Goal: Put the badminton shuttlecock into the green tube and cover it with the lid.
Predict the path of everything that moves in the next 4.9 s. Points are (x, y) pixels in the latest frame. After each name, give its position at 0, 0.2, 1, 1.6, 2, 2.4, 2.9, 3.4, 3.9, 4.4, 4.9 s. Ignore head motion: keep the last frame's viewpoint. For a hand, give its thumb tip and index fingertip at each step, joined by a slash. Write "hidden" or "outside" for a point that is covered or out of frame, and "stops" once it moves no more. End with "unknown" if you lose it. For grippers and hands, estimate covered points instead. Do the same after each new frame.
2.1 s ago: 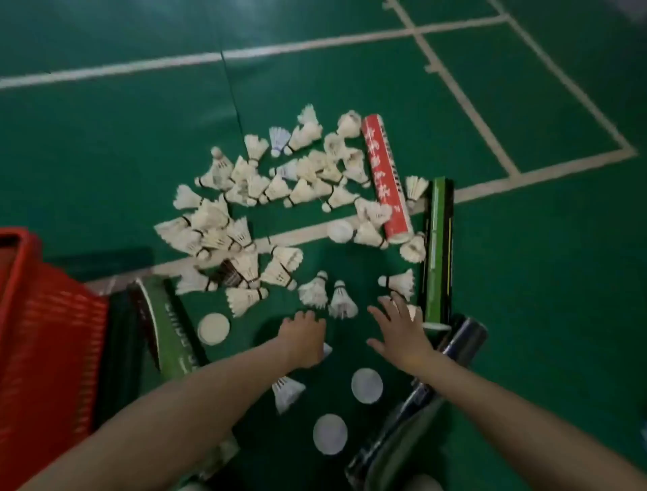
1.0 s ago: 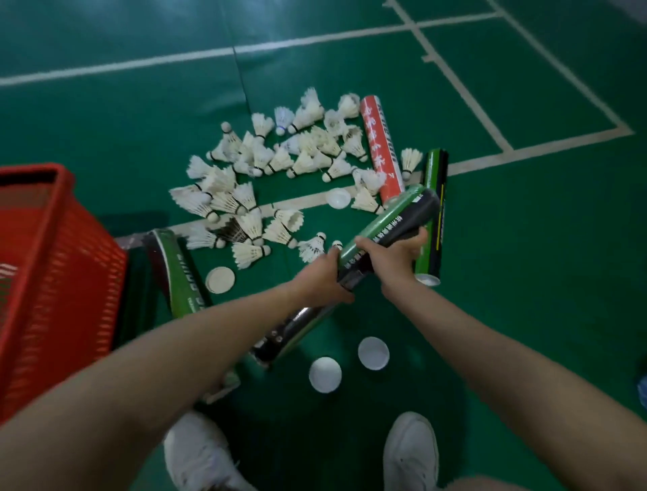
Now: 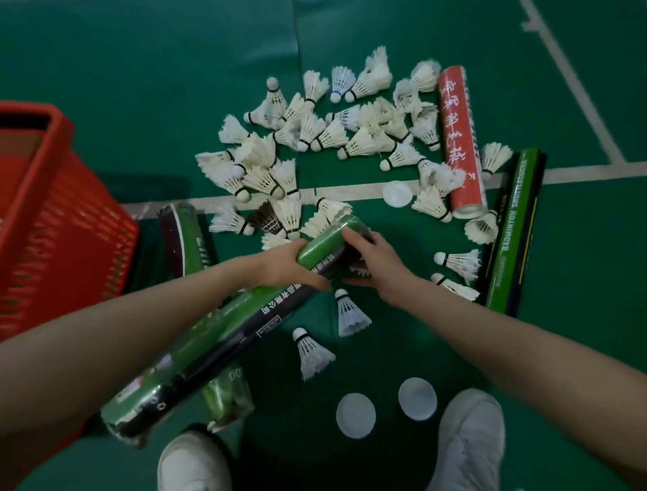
green and black tube in plastic wrap: (243, 324) (233, 338) (246, 319) (267, 314) (283, 312) (329, 311) (279, 315) (259, 292) (253, 313) (277, 302) (315, 292)
bluish-white shuttlecock: (350, 314) (350, 314) (381, 261) (398, 248) hidden hidden hidden hidden hidden hidden hidden
white feather shuttlecock: (456, 289) (456, 289) (456, 289) (449, 288) (445, 288) (440, 287) (422, 270) (398, 220) (374, 229) hidden hidden
left hand: (329, 286)/(316, 254) (318, 298)/(298, 253) (317, 295)/(296, 249) (342, 305)/(333, 248) (363, 309)/(351, 251) (415, 297)/(395, 230) (363, 301)/(351, 242) (334, 274)/(317, 222) (331, 291)/(311, 230) (354, 282)/(339, 228) (389, 274)/(375, 227)
right hand: (342, 231)/(348, 235) (354, 236)/(359, 239) (376, 266)/(376, 252) (398, 239)/(390, 211) (429, 219)/(399, 218) (460, 287)/(467, 278) (447, 275)/(441, 252) (412, 217)/(428, 179) (387, 229)/(381, 211) (412, 208)/(400, 208) (454, 264)/(455, 249)

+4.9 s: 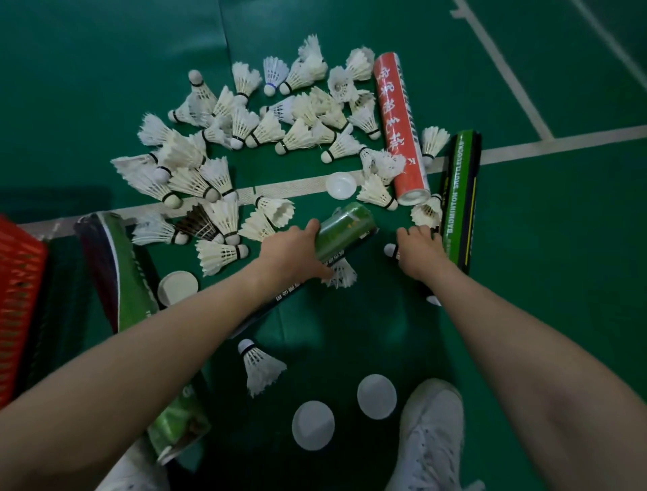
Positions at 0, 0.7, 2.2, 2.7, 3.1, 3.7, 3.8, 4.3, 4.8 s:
green and black tube in plastic wrap: (253, 299) (200, 310) (215, 260) (176, 302) (168, 315) (149, 311) (141, 308) (141, 308) (146, 322)
white feather shuttlecock: (400, 252) (365, 223) hidden hidden hidden hidden hidden hidden hidden
white feather shuttlecock: (377, 192) (377, 192) hidden (337, 204) (314, 207) hidden hidden hidden hidden
white feather shuttlecock: (275, 210) (275, 210) (275, 210) (275, 210) (275, 210) (275, 210) (275, 210) (274, 201) (308, 218)
left hand: (334, 269)/(316, 221) (288, 281)/(265, 222) (304, 237)/(284, 191) (269, 274)/(245, 211) (256, 293)/(233, 222) (232, 273)/(199, 221) (221, 262)/(181, 214) (222, 254)/(188, 211) (241, 287)/(216, 224)
right hand: (403, 252)/(403, 236) (363, 222)/(366, 216) (368, 198)/(364, 181) (333, 186)/(339, 187) (307, 195)/(301, 182) (266, 191)/(272, 182) (263, 205)/(286, 184) (265, 204)/(283, 195) (310, 204)/(310, 204)

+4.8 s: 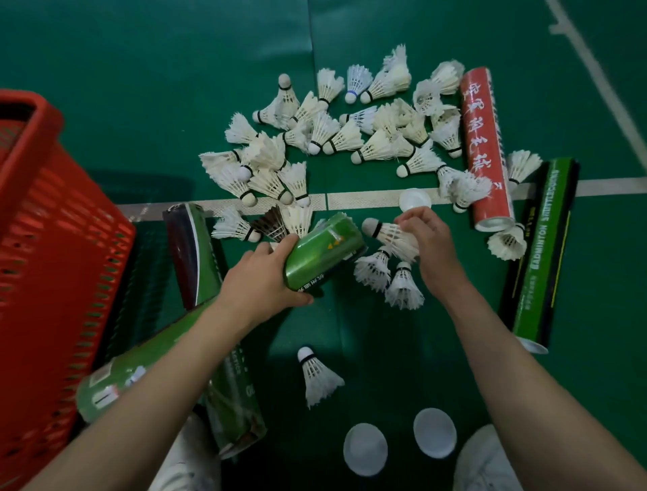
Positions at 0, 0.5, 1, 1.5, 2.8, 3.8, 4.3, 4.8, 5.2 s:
green and black tube in plastic wrap: (224, 319) (254, 330) (211, 313) (213, 310) (252, 319) (295, 284) (280, 316) (234, 325) (203, 318)
white feather shuttlecock: (392, 237) (406, 262) hidden hidden hidden hidden hidden hidden hidden
white feather shuttlecock: (334, 236) (334, 236) (334, 236) (349, 218) hidden hidden hidden hidden hidden
white feather shuttlecock: (471, 190) (471, 190) (471, 190) (471, 190) (471, 190) (453, 185) (418, 216) hidden hidden
left hand: (316, 298)/(297, 231) (343, 323)/(335, 249) (294, 287)/(270, 227) (300, 280)/(273, 224) (358, 291)/(335, 228) (388, 264)/(363, 209) (373, 301)/(353, 230) (322, 295)/(295, 235) (275, 267)/(233, 238)
right hand: (397, 224)/(397, 224) (414, 206)/(367, 210) (344, 222)/(356, 190) (349, 207)/(359, 211) (403, 204)/(369, 210) (447, 185)/(467, 158) (442, 191)/(419, 179) (356, 197)/(332, 201) (308, 226)/(308, 191)

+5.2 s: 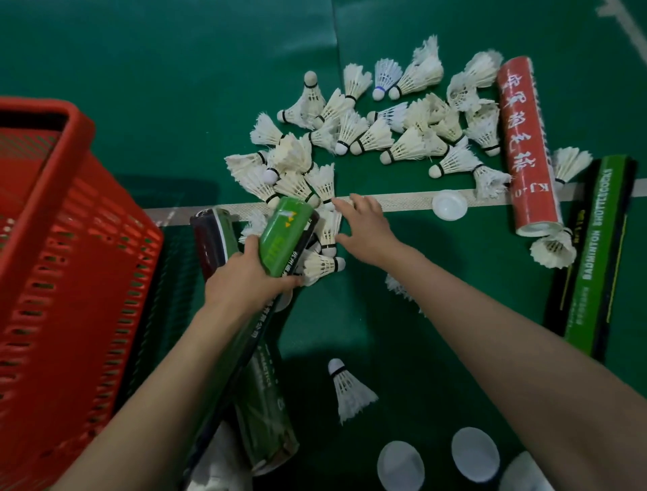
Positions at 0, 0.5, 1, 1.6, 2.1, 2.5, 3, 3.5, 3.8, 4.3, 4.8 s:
green and black tube in plastic wrap: (233, 329) (243, 321) (260, 336) (253, 332) (220, 340) (229, 332) (262, 340) (296, 344) (293, 336) (255, 357) (265, 361)
white feather shuttlecock: (328, 229) (373, 215) (407, 227) hidden hidden hidden hidden hidden hidden hidden hidden
white feather shuttlecock: (320, 266) (320, 266) hidden hidden (311, 261) (351, 242) (449, 225) (459, 253) hidden hidden hidden
white feather shuttlecock: (439, 299) (439, 299) (439, 299) (439, 299) (439, 299) (439, 299) (439, 299) (439, 299) (439, 299) (437, 294) (464, 271)
left hand: (305, 276)/(260, 245) (317, 274)/(276, 231) (356, 315)/(332, 240) (338, 303)/(307, 240) (288, 281)/(249, 245) (299, 284)/(262, 244) (358, 315)/(331, 244) (392, 336)/(378, 257) (388, 320)/(371, 248) (354, 324)/(325, 263) (362, 340)/(340, 268)
right hand: (336, 232)/(336, 195) (364, 215)/(377, 216) (397, 218)/(396, 190) (385, 221)/(369, 222) (314, 275)/(310, 238) (360, 257)/(357, 207) (428, 230)/(468, 210) (488, 214)/(444, 219) (454, 234)/(410, 218) (423, 292)/(441, 284) (458, 269)/(457, 263)

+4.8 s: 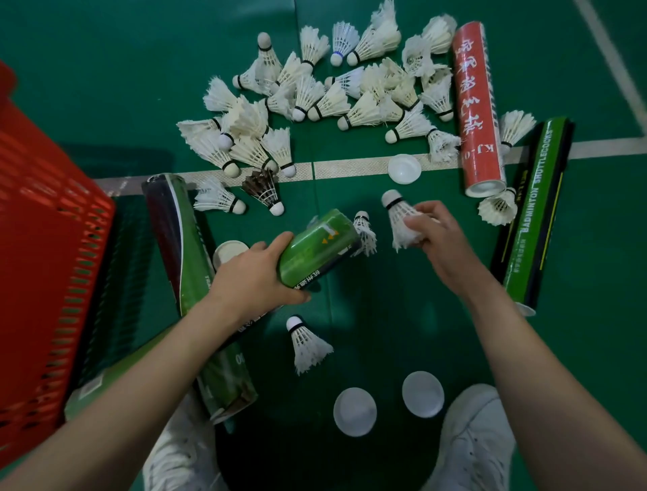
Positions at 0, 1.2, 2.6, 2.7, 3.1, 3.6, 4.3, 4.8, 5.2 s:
green and black tube in plastic wrap: (217, 316) (172, 323) (231, 293) (228, 292) (207, 298) (199, 303) (226, 292) (260, 263) (260, 297)
white feather shuttlecock: (306, 343) (306, 343) (386, 238) (381, 238) hidden hidden hidden hidden hidden
white feather shuttlecock: (364, 234) (364, 234) (364, 234) (364, 234) (364, 234) (372, 238) (392, 238) hidden hidden
left hand: (313, 293)/(293, 227) (276, 283)/(251, 224) (309, 305)/(312, 229) (313, 299)/(316, 223) (303, 279)/(293, 215) (296, 278)/(280, 216) (316, 292)/(320, 217) (359, 255)/(348, 178) (371, 284)/(356, 216)
right hand: (401, 221)/(402, 217) (326, 253)/(335, 255) (385, 180)/(346, 204) (381, 185)/(341, 196) (370, 198)/(372, 197) (360, 228)/(378, 217) (382, 184)/(350, 211) (433, 155)/(413, 163) (389, 225)/(407, 197)

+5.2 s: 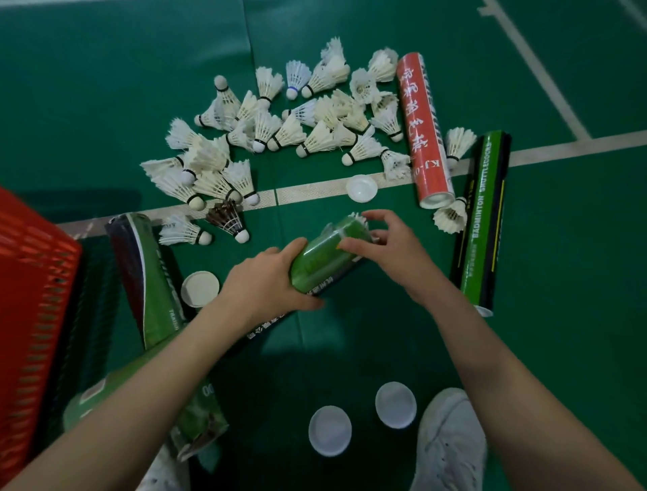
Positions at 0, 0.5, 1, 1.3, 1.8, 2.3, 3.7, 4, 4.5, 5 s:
green and black tube in plastic wrap: (220, 324) (218, 321) (203, 350) (202, 384) (208, 390) (210, 363) (201, 342) (204, 345) (289, 333) (294, 330)
round white plastic lid: (395, 405) (395, 405) (395, 405) (395, 405) (395, 352) (355, 277) hidden hidden hidden hidden
left hand: (328, 300)/(311, 237) (324, 298)/(316, 232) (314, 328)/(306, 265) (314, 369)/(314, 301) (318, 378)/(317, 309) (303, 345)/(293, 275) (297, 319)/(290, 249) (312, 314)/(293, 248) (318, 264)/(284, 249) (310, 345)/(283, 294)
right hand: (338, 243)/(356, 216) (346, 253)/(356, 215) (341, 281)/(357, 250) (379, 400)/(385, 355) (400, 329)/(405, 330) (360, 269)/(344, 258) (337, 239)/(309, 239) (349, 222)/(323, 240) (308, 286)/(309, 280) (335, 423)/(333, 384)

